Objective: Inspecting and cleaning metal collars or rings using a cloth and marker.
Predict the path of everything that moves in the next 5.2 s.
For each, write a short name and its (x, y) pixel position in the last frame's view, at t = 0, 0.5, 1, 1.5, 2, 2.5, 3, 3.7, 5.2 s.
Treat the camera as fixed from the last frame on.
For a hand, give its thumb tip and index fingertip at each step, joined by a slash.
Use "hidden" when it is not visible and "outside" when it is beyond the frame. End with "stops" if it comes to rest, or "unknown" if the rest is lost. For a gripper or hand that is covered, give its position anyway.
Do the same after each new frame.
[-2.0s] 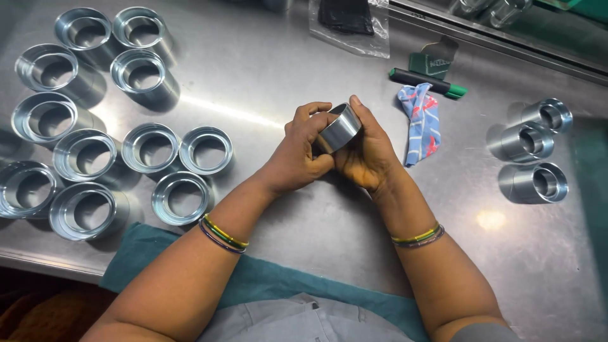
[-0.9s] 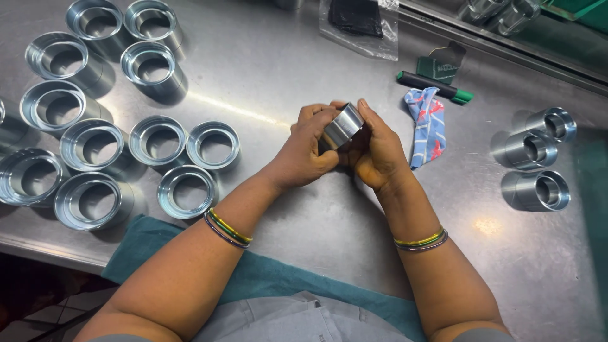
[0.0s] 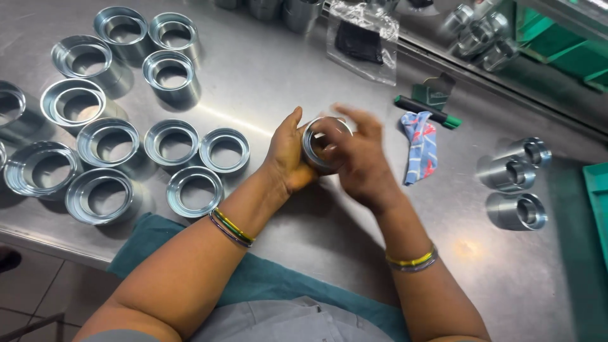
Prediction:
shiny metal collar ring: (326, 143) (458, 199) (516, 205) stops
shiny metal collar ring: (169, 73) (169, 73) (329, 125) (350, 139) (362, 138) (363, 135) (357, 134) (350, 129) (348, 138)
left hand: (296, 110)/(335, 120) (267, 78)/(197, 45) (343, 144)/(339, 119) (342, 167)/(352, 126) (345, 166)/(361, 127) (348, 165)/(356, 120) (360, 163)/(359, 121) (357, 161)/(353, 117) (347, 162)/(351, 126)
right hand: (341, 139)/(332, 109) (448, 207)/(461, 199) (379, 118)/(390, 99) (368, 115)/(344, 123) (381, 120)/(353, 124) (350, 138)/(361, 107) (381, 119)/(333, 142) (377, 124)/(333, 163) (369, 129)/(337, 144)

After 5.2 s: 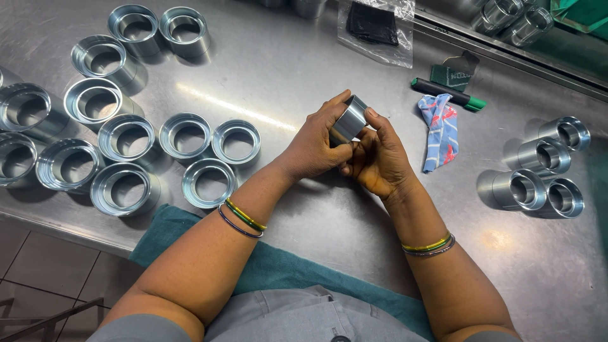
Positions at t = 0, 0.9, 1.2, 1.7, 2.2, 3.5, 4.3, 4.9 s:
shiny metal collar ring: (350, 120) (335, 118) (356, 132) (359, 130) (362, 128) (364, 121) (352, 118) (342, 122)
green scouring pad: (450, 77) (442, 69) (395, 104) (396, 101) (396, 98) (410, 99) stops
left hand: (350, 147)/(354, 109) (336, 141)/(348, 117) (345, 155)/(362, 124) (350, 156)/(363, 120) (349, 152)/(369, 121) (354, 153)/(367, 109) (333, 96)/(346, 108) (318, 103)/(336, 116)
right hand: (372, 112)/(340, 129) (445, 81)/(450, 71) (386, 85)/(379, 87) (341, 111)/(325, 71) (406, 54)/(409, 57) (381, 116)/(373, 105) (383, 122)/(366, 126) (374, 128)/(358, 124)

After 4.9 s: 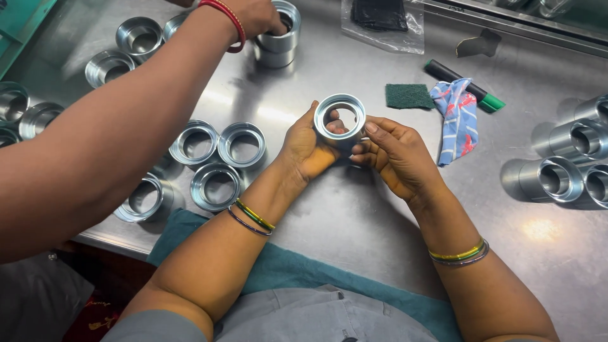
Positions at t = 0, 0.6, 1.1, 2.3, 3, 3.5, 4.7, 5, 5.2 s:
shiny metal collar ring: (339, 120) (366, 113) (368, 111) (384, 99) (383, 103) (337, 108) (359, 145) (360, 141) (353, 129)
left hand: (314, 100)/(333, 113) (335, 105)/(356, 111) (348, 121)/(366, 118) (410, 222)/(395, 206) (330, 83)/(327, 83) (333, 106)/(328, 84) (350, 101)/(372, 137) (352, 106)/(361, 123) (360, 120)/(350, 104)
right hand: (371, 125)/(355, 121) (377, 120)/(382, 99) (376, 117)/(385, 97) (414, 106)/(408, 104) (391, 104)/(398, 98) (365, 114)/(350, 122) (364, 121)/(365, 119) (370, 123)/(369, 125) (366, 127)/(365, 133)

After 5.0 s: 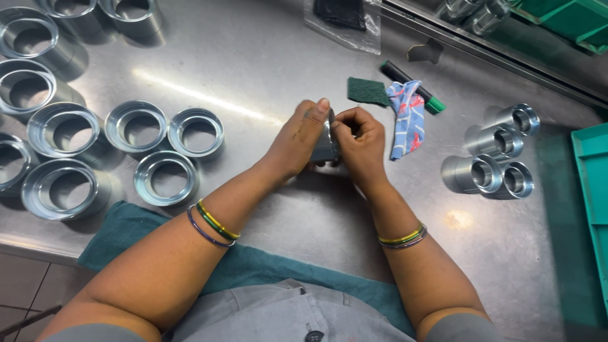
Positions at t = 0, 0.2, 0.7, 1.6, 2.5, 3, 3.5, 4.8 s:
shiny metal collar ring: (325, 139) (320, 126) (315, 131) (300, 104) (305, 118) (307, 117) (301, 110) (304, 103)
green scouring pad: (368, 91) (368, 91) (368, 91) (323, 137) (324, 106) (328, 115) (313, 150) (325, 101)
left hand: (322, 103)/(326, 121) (333, 117)/(319, 102) (323, 113)/(319, 105) (320, 95)/(308, 81) (310, 87)/(320, 101) (304, 87)/(314, 98) (296, 83)/(302, 100) (299, 72)/(308, 92)
right hand: (334, 122)/(333, 124) (330, 125)/(329, 131) (338, 120)/(339, 113) (318, 118)/(318, 122) (321, 107)/(329, 105) (319, 118)/(324, 130) (310, 127)/(308, 136) (312, 100)/(317, 98)

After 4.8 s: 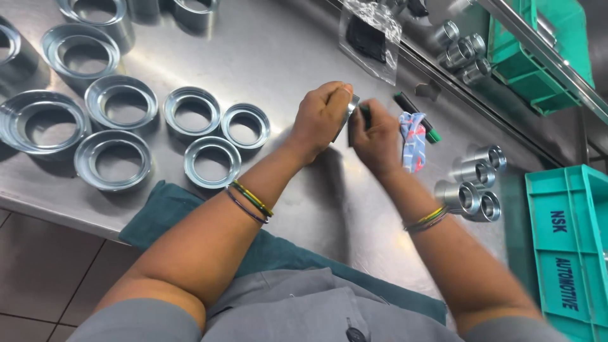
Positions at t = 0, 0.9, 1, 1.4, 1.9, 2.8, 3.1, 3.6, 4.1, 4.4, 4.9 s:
shiny metal collar ring: (344, 116) (338, 113) (342, 112) (338, 115) (332, 117) (338, 105) (331, 110) (332, 120) (337, 117) (336, 119) (332, 113)
green scouring pad: (361, 118) (356, 100) (348, 136) (355, 110) (345, 127) (357, 108) (352, 110) (340, 111) (353, 112) (349, 138) (355, 118)
left hand: (347, 88)/(348, 107) (342, 83)/(354, 95) (347, 88)/(350, 100) (341, 87)/(347, 104) (339, 85)/(342, 101) (343, 73)/(347, 98) (333, 78)/(342, 95) (333, 83)/(338, 106) (338, 82)/(337, 108) (338, 87)/(336, 108) (332, 78)/(341, 104)
right hand: (347, 115)/(351, 114) (344, 102)/(353, 106) (345, 109)/(348, 119) (345, 107)/(351, 107) (335, 110)/(340, 112) (347, 99)/(350, 103) (349, 103)/(354, 111) (344, 102)/(351, 107) (345, 106)/(352, 109) (342, 123)/(345, 129) (351, 110)/(354, 119)

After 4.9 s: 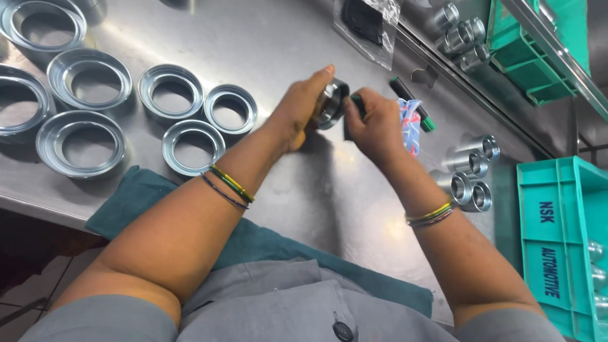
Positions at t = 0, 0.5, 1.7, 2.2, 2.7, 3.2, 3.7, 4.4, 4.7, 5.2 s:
shiny metal collar ring: (330, 105) (308, 96) (327, 103) (335, 107) (332, 106) (394, 48) (383, 136) (354, 128) (366, 124) (347, 114)
green scouring pad: (353, 110) (374, 111) (403, 110) stops
blue patterned cloth: (410, 125) (410, 125) (410, 125) (410, 125) (444, 120) (456, 131) (451, 149) (410, 155) (390, 159) (414, 139)
left hand: (330, 68)/(339, 96) (286, 67)/(302, 76) (313, 67)/(330, 87) (321, 66)/(344, 84) (306, 68)/(333, 81) (426, 23)/(403, 25) (369, 93)/(389, 113) (353, 90)/(355, 108) (361, 100)/(368, 95) (339, 90)/(350, 78)
right hand: (349, 102)/(352, 112) (369, 86)/(364, 99) (336, 90)/(337, 92) (423, 89)/(425, 79) (418, 143)/(433, 132) (421, 145)/(442, 137) (432, 149)/(443, 152) (359, 159)/(355, 142) (378, 144)/(372, 134) (372, 154)/(364, 141)

